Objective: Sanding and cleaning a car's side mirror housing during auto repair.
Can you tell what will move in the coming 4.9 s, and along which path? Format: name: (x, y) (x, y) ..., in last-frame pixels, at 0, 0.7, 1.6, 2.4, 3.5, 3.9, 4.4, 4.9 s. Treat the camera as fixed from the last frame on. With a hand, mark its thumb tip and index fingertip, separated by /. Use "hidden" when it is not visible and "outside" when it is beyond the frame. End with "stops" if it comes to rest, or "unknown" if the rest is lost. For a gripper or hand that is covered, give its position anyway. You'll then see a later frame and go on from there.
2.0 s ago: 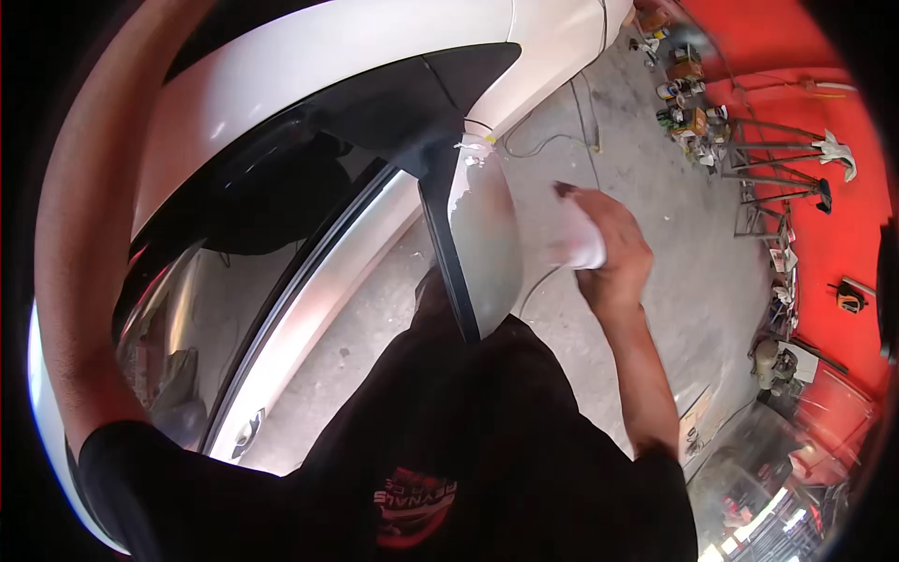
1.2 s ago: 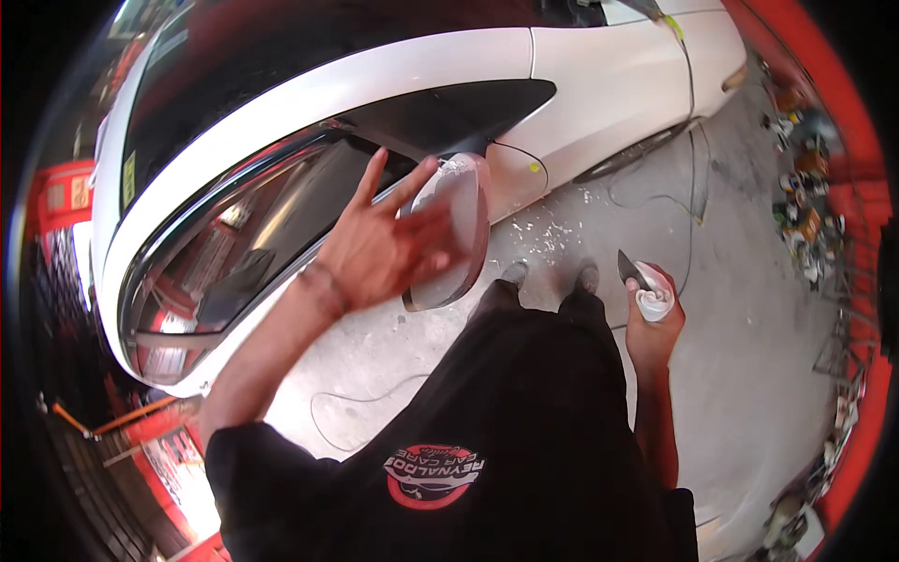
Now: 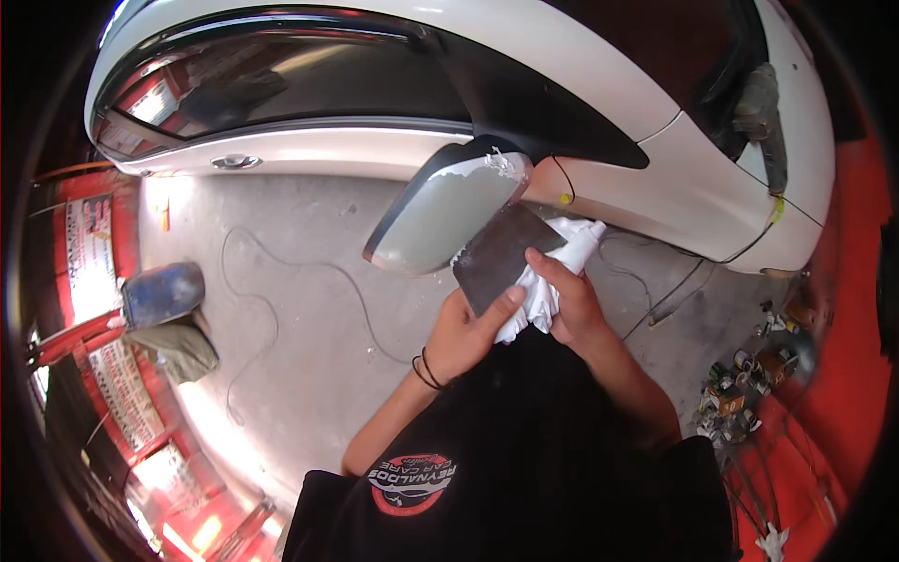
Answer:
dark flat metal scraper: (503, 256) (496, 224) (498, 209) (499, 211) (460, 216) stops
white cloth bunched with small bottle: (551, 274) (543, 247) (549, 236) (549, 237) (509, 252) (507, 253) (511, 251) (509, 243)
left hand: (515, 283)/(518, 290) (510, 251)/(515, 272) (513, 238)/(519, 252) (514, 234)/(521, 252) (466, 236)/(476, 258) (467, 237)/(472, 267) (467, 236)/(479, 268) (465, 231)/(477, 256)
right hand: (533, 251)/(531, 239) (530, 219)/(530, 211) (533, 204)/(534, 192) (531, 203)/(533, 189) (503, 209)/(509, 189) (495, 202)/(501, 187) (495, 202)/(511, 181) (495, 191)/(513, 170)

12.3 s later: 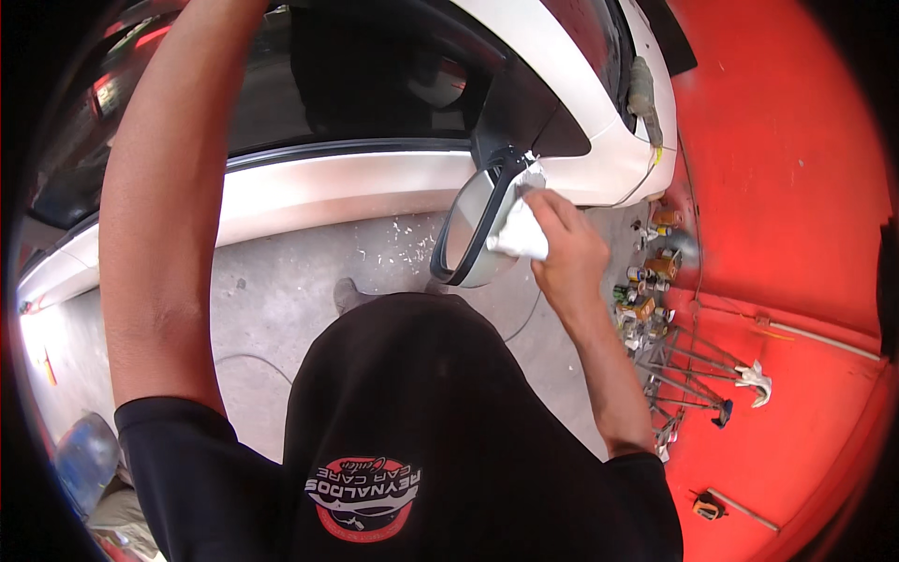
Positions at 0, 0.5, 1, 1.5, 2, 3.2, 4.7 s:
dark flat metal scraper: (530, 183) (536, 175) (578, 222) (537, 241) (531, 232) (521, 224) (515, 226)
white cloth bunched with small bottle: (520, 230) (554, 198) (603, 249) (569, 260) (576, 263) (564, 241) (557, 242)
right hand: (533, 224)/(530, 191) (553, 205)/(555, 174) (600, 207)/(599, 204) (565, 213)/(538, 207) (564, 211)/(544, 206) (542, 198)/(527, 189) (535, 192)/(525, 179)

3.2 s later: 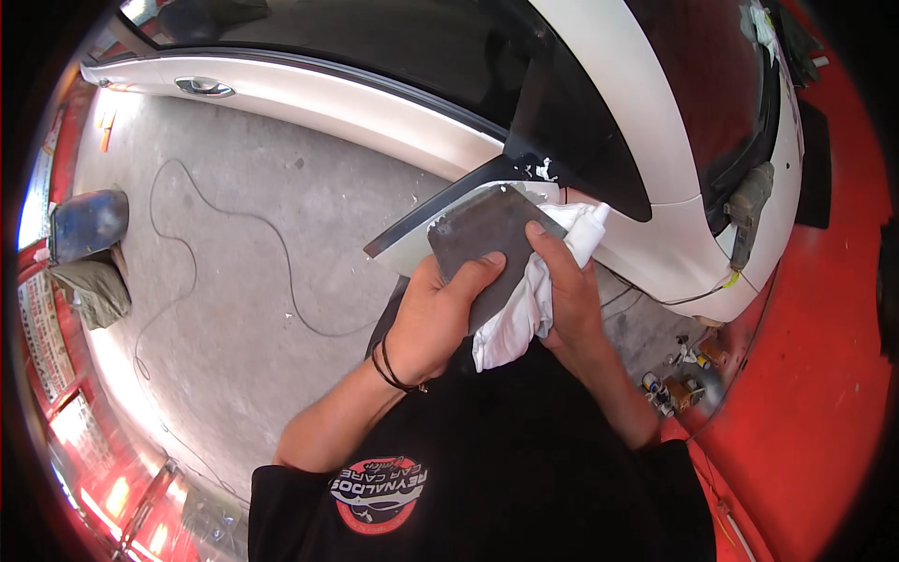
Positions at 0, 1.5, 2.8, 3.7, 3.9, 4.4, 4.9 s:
left hand: (495, 258)/(505, 254) (491, 253)/(494, 247) (485, 262)/(495, 255) (481, 266)/(489, 258) (505, 263)/(509, 257) (511, 250)/(515, 244) (508, 252)/(512, 244)
right hand: (533, 229)/(531, 213) (528, 217)/(537, 201) (527, 226)/(531, 210) (524, 230)/(525, 211) (542, 235)/(542, 216) (550, 224)/(553, 201) (538, 225)/(546, 200)

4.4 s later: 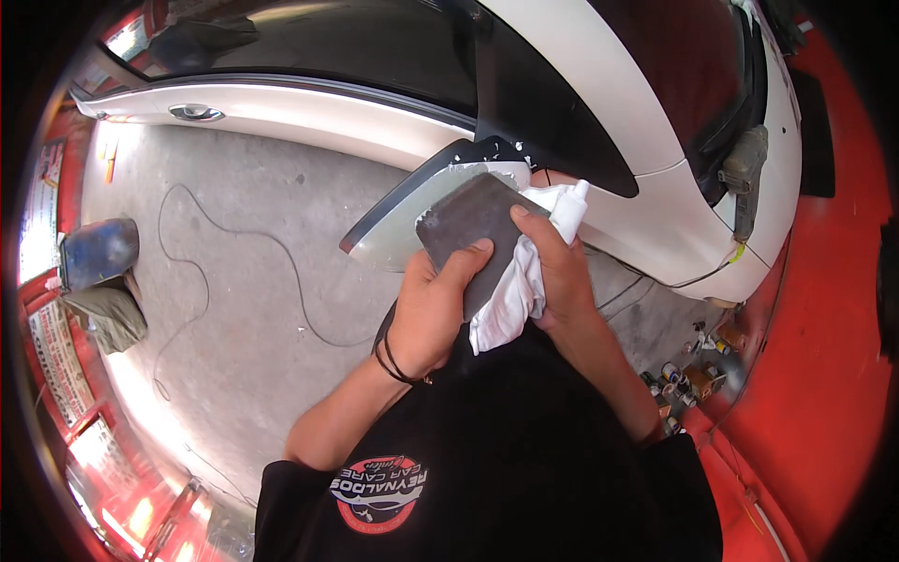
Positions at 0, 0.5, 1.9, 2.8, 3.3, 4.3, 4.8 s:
dark flat metal scraper: (473, 229) (467, 227) (460, 229) (478, 218) (453, 224) (454, 232) (453, 221)
white cloth bunched with small bottle: (523, 277) (514, 273) (506, 277) (520, 271) (496, 275) (497, 282) (500, 273)
left hand: (478, 232)/(487, 228) (476, 235)/(484, 228) (461, 235)/(469, 231) (484, 236)/(491, 233) (459, 235)/(467, 235) (449, 240)/(463, 239) (457, 240)/(468, 237)
right hand: (519, 203)/(526, 182) (508, 205)/(518, 182) (509, 199)/(511, 189) (521, 195)/(523, 184) (506, 202)/(508, 192) (495, 213)/(508, 190) (499, 206)/(515, 182)

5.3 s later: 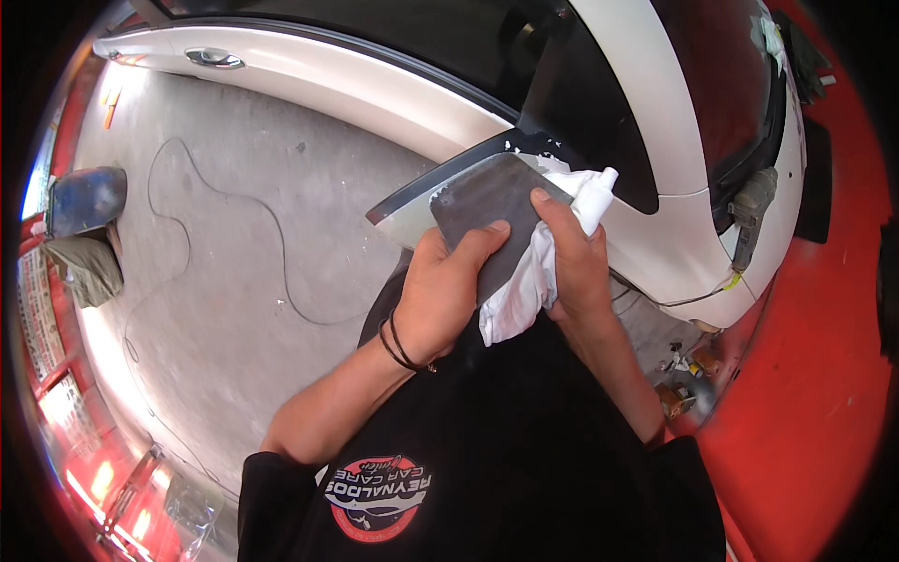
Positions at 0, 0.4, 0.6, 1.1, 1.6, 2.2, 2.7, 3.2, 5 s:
dark flat metal scraper: (492, 209) (491, 217) (492, 217) (493, 221) (477, 226) (571, 294) (537, 208) (513, 180) (542, 178)
white cloth bunched with small bottle: (534, 267) (534, 273) (534, 273) (535, 278) (518, 286) (557, 372) (510, 275) (448, 224) (493, 207)
left hand: (498, 229)/(505, 225) (496, 228)/(505, 228) (498, 230)/(507, 231) (497, 228)/(504, 225) (480, 239)/(491, 235) (565, 344)/(561, 342) (450, 4)/(437, 34) outside (706, 32)/(707, 26)
right hand: (540, 192)/(541, 193) (541, 193)/(540, 192) (543, 192)/(542, 196) (542, 193)/(538, 187) (530, 206)/(534, 184) (589, 318)/(576, 279) (520, 259)/(529, 222) (476, 235)/(491, 194) (518, 243)/(532, 192)

